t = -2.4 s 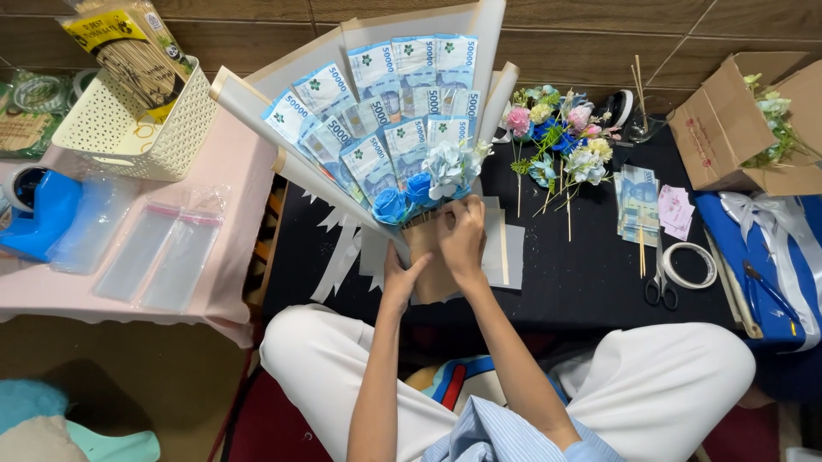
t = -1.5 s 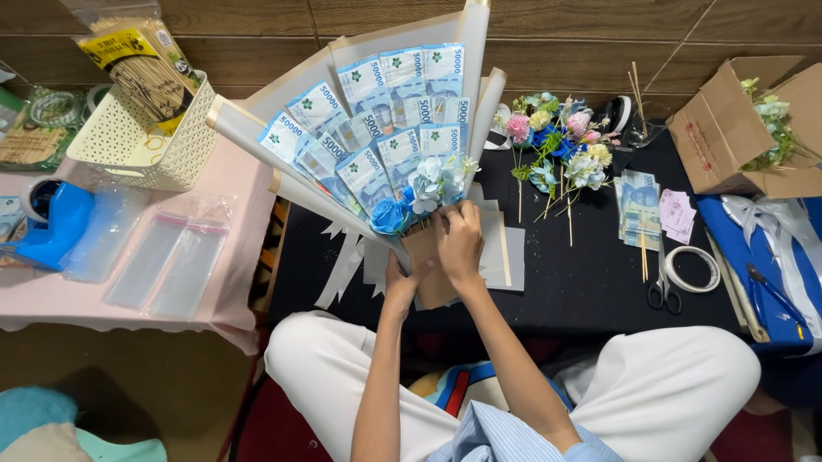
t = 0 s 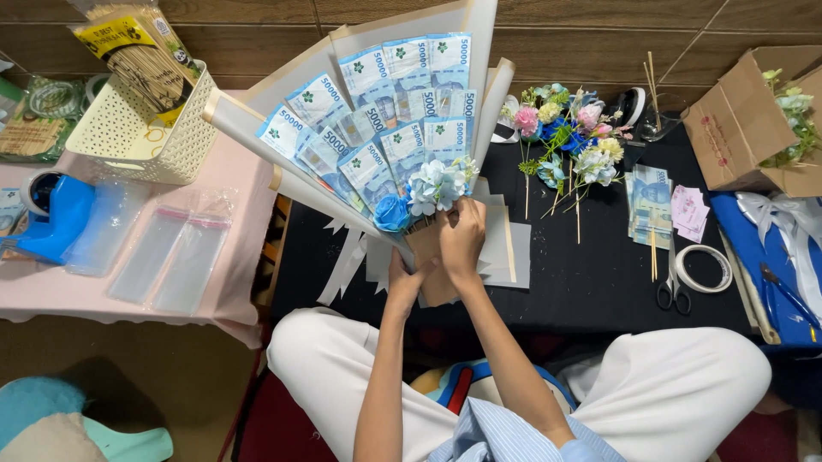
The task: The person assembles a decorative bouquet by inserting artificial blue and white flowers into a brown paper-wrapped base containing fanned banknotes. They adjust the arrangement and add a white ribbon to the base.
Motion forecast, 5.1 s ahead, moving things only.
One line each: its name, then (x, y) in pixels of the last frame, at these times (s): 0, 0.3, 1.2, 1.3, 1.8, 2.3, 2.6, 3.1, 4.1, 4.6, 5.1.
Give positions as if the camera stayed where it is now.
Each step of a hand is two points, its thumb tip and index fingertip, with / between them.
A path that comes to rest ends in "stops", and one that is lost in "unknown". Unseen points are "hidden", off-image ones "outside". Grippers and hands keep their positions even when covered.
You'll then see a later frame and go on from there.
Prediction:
paper-wrapped banknote bouquet: (389, 150) (388, 150) (387, 149) (385, 150) (387, 149) (387, 150) (389, 149) (391, 149) (391, 141) (389, 116) (411, 116)
pale blue hydrangea sprig: (438, 185) (435, 186) (442, 204) (440, 205) (438, 199) (436, 203) (441, 201) (442, 206) (437, 205) (430, 171) (450, 176)
left hand: (446, 254)/(410, 231) (444, 253)/(409, 231) (442, 251)/(406, 230) (441, 250)/(405, 229) (441, 254)/(408, 232) (444, 251)/(409, 230) (444, 253)/(407, 230) (441, 254)/(404, 229) (442, 251)/(409, 229) (439, 226)/(399, 207) (454, 224)/(416, 204)
right hand: (444, 207)/(450, 217) (444, 210)/(444, 203) (444, 221)/(446, 216) (443, 219)/(444, 219) (448, 223)/(447, 231) (440, 220)/(445, 227) (449, 218)/(449, 229) (451, 219)/(448, 226) (479, 225)/(475, 214) (554, 223)/(546, 217) (566, 189)/(566, 193)

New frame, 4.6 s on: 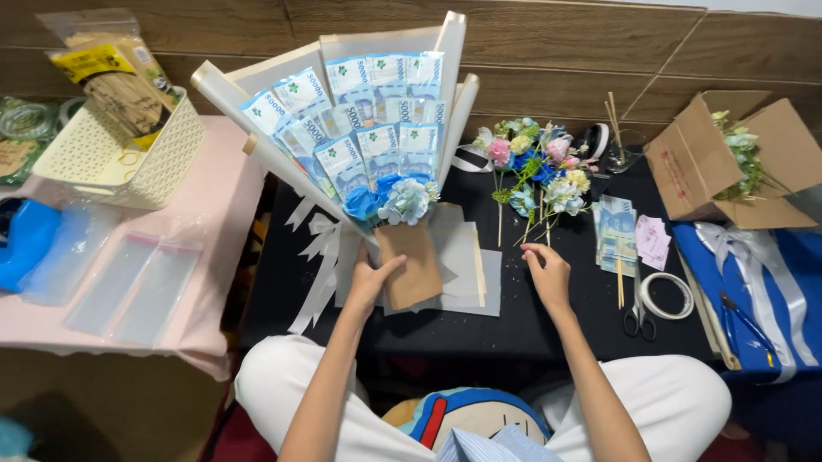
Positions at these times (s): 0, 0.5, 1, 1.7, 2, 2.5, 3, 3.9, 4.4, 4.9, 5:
paper-wrapped banknote bouquet: (366, 149) (388, 149) (386, 148) (374, 151) (385, 151) (374, 157) (376, 158) (368, 160) stops
pale blue hydrangea sprig: (406, 201) (426, 206) (419, 207) (409, 204) (423, 210) (427, 209) (432, 210) (426, 211) (435, 211) (425, 208) (421, 207)
left hand: (414, 256)/(377, 235) (429, 253)/(393, 232) (423, 255)/(393, 236) (421, 257)/(390, 236) (425, 259)/(392, 237) (421, 254)/(387, 236) stops
right hand: (528, 252)/(520, 245) (540, 217)/(540, 221) (545, 218)/(543, 219) (424, 226)/(430, 219) (426, 225)/(441, 202) (416, 219)/(434, 204) (422, 218)/(436, 209) (417, 216)/(439, 199) (422, 216)/(443, 205) (413, 224)/(436, 205) (413, 229)/(436, 208)

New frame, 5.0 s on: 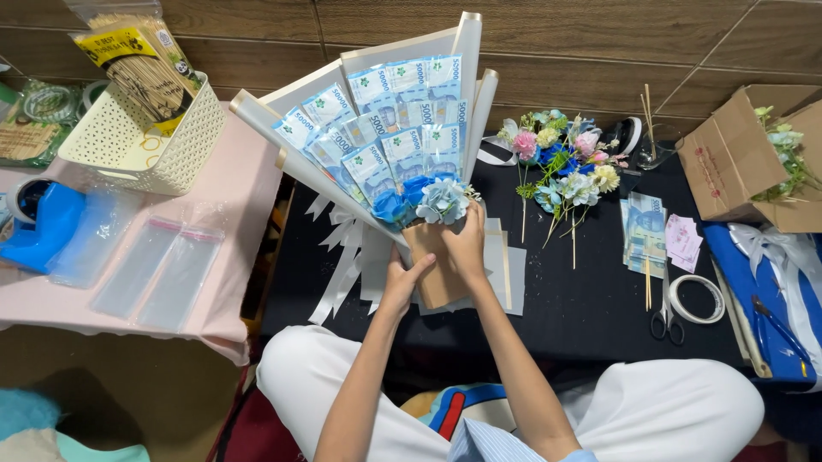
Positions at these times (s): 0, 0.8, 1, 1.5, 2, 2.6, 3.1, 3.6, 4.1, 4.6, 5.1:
paper-wrapped banknote bouquet: (392, 151) (390, 145) (390, 146) (390, 146) (391, 144) (406, 146) (411, 143) (412, 151) (420, 160) (417, 159) (428, 159)
pale blue hydrangea sprig: (443, 201) (441, 194) (442, 195) (439, 193) (439, 193) (451, 198) (453, 200) (454, 202) (460, 216) (468, 215) (477, 215)
pale blue hydrangea sprig: (579, 189) (579, 189) (579, 189) (579, 189) (579, 189) (579, 189) (574, 189) (597, 200) (581, 209) (429, 225) (456, 176)
left hand: (441, 251)/(405, 234) (436, 252)/(403, 229) (437, 251)/(404, 229) (438, 252)/(407, 233) (438, 248)/(403, 230) (449, 246)/(413, 229) (447, 248)/(411, 230) (448, 256)/(414, 234) (449, 272)/(412, 245) (449, 267)/(410, 241) (459, 273)/(425, 238)
right hand: (434, 224)/(458, 203) (461, 201)/(462, 191) (461, 202)/(462, 188) (470, 204)/(456, 186) (527, 198)/(521, 186) (557, 221)/(562, 221) (557, 216)/(562, 222) (568, 237)/(566, 234) (544, 235)/(550, 230) (429, 248)/(440, 251) (442, 212)/(448, 208)

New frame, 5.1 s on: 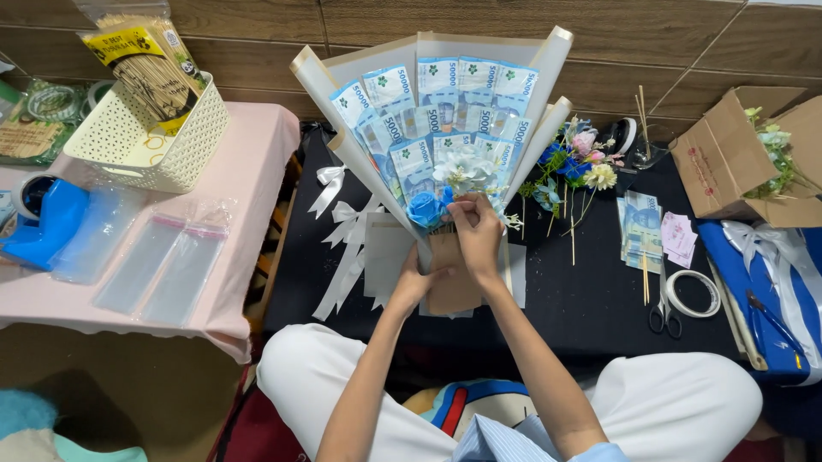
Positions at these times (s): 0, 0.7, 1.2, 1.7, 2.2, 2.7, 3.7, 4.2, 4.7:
pale blue hydrangea sprig: (464, 171) (468, 167) (453, 175) (444, 190) (441, 190) (438, 191) (439, 190) (435, 199) (439, 206)
right hand: (448, 207)/(454, 203) (456, 202)/(462, 191) (453, 210)/(454, 202) (443, 228)/(453, 227) (452, 218)/(456, 221) (442, 222)/(455, 225) (441, 213)/(449, 224) (441, 221)/(452, 229) (441, 226)/(451, 231)

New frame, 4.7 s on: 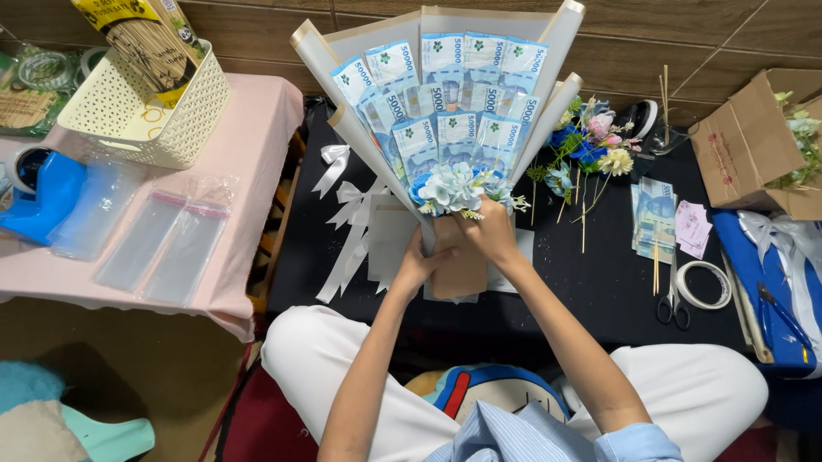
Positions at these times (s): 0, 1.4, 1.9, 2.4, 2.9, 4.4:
left hand: (468, 250)/(446, 223) (470, 251)/(439, 219) (470, 249)/(442, 218) (472, 249)/(438, 217) (469, 251)/(441, 221) (463, 242)/(426, 213)
right hand: (449, 207)/(459, 213) (445, 200)/(455, 183) (459, 212)/(457, 200) (444, 203)/(460, 202) (450, 203)/(460, 213) (441, 211)/(454, 205)

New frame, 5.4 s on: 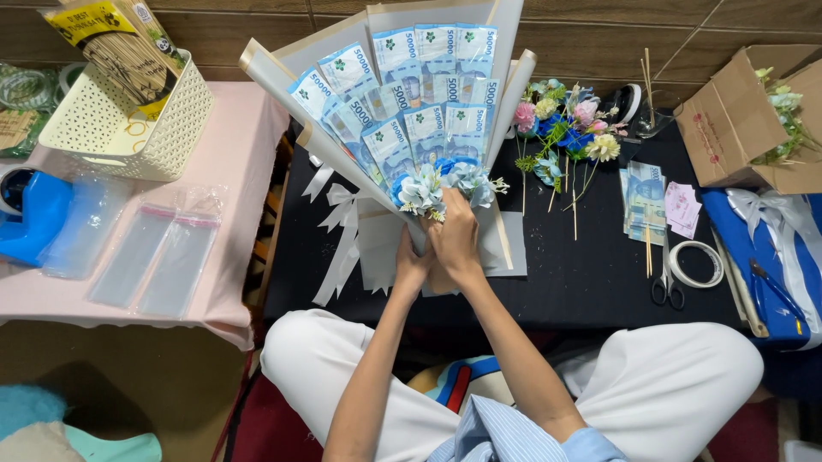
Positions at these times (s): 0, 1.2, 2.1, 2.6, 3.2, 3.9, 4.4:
paper-wrapped banknote bouquet: (408, 132) (413, 132) (403, 135) (397, 130) (421, 125) (435, 128) (433, 126)
pale blue hydrangea sprig: (474, 186) (479, 188) (471, 186) (463, 182) (477, 186) (491, 204) (489, 201)
pale blue hydrangea sprig: (423, 193) (436, 195) (427, 198) (419, 196) (437, 197) stops
left hand: (446, 238)/(419, 214) (449, 242)/(410, 218) (446, 238)/(408, 215) (452, 232)/(407, 209) (460, 239)/(429, 209) (464, 245)/(433, 213) (463, 247)/(437, 213)
right hand: (428, 208)/(433, 196) (434, 224)/(446, 196) (428, 219)/(439, 204) (471, 226)/(465, 215) (472, 194)/(465, 173) (441, 172)/(444, 177) (443, 177)/(448, 175)

